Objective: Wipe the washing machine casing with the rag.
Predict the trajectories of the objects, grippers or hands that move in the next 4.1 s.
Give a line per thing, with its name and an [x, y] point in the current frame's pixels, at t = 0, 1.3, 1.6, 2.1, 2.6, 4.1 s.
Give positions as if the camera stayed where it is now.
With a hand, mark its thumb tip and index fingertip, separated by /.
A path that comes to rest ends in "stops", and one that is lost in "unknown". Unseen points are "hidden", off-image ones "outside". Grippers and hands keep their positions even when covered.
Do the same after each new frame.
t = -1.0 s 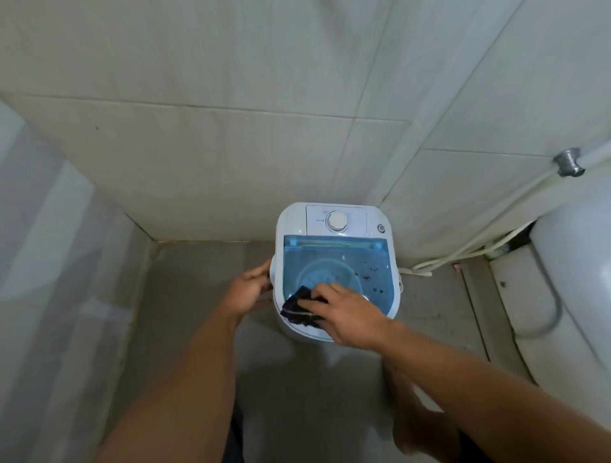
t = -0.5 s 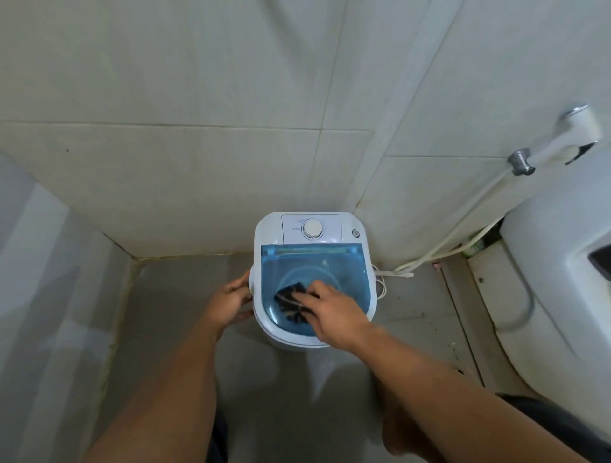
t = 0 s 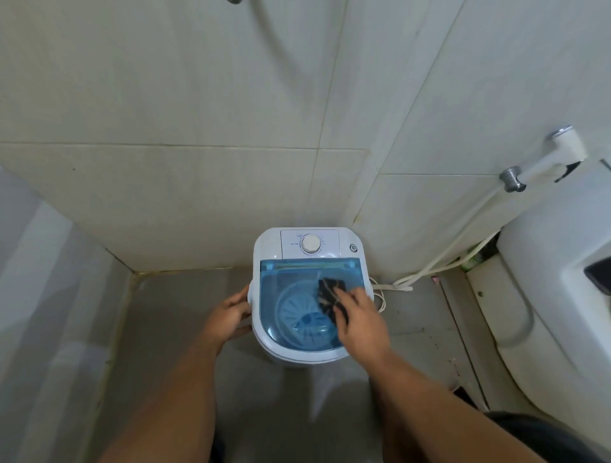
dark plaid rag: [330, 297] [295, 329] [316, 294] [310, 259] [342, 257] [347, 381]
left hand: [249, 310]/[258, 285] [243, 304]/[258, 285] [236, 299]/[254, 289] [238, 301]/[256, 288] [240, 304]/[258, 287] [293, 325]/[295, 325]
right hand: [337, 311]/[336, 291] [303, 350]/[301, 325] [328, 298]/[327, 274] [310, 275]/[312, 260] [345, 264]/[346, 257] [340, 355]/[340, 350]

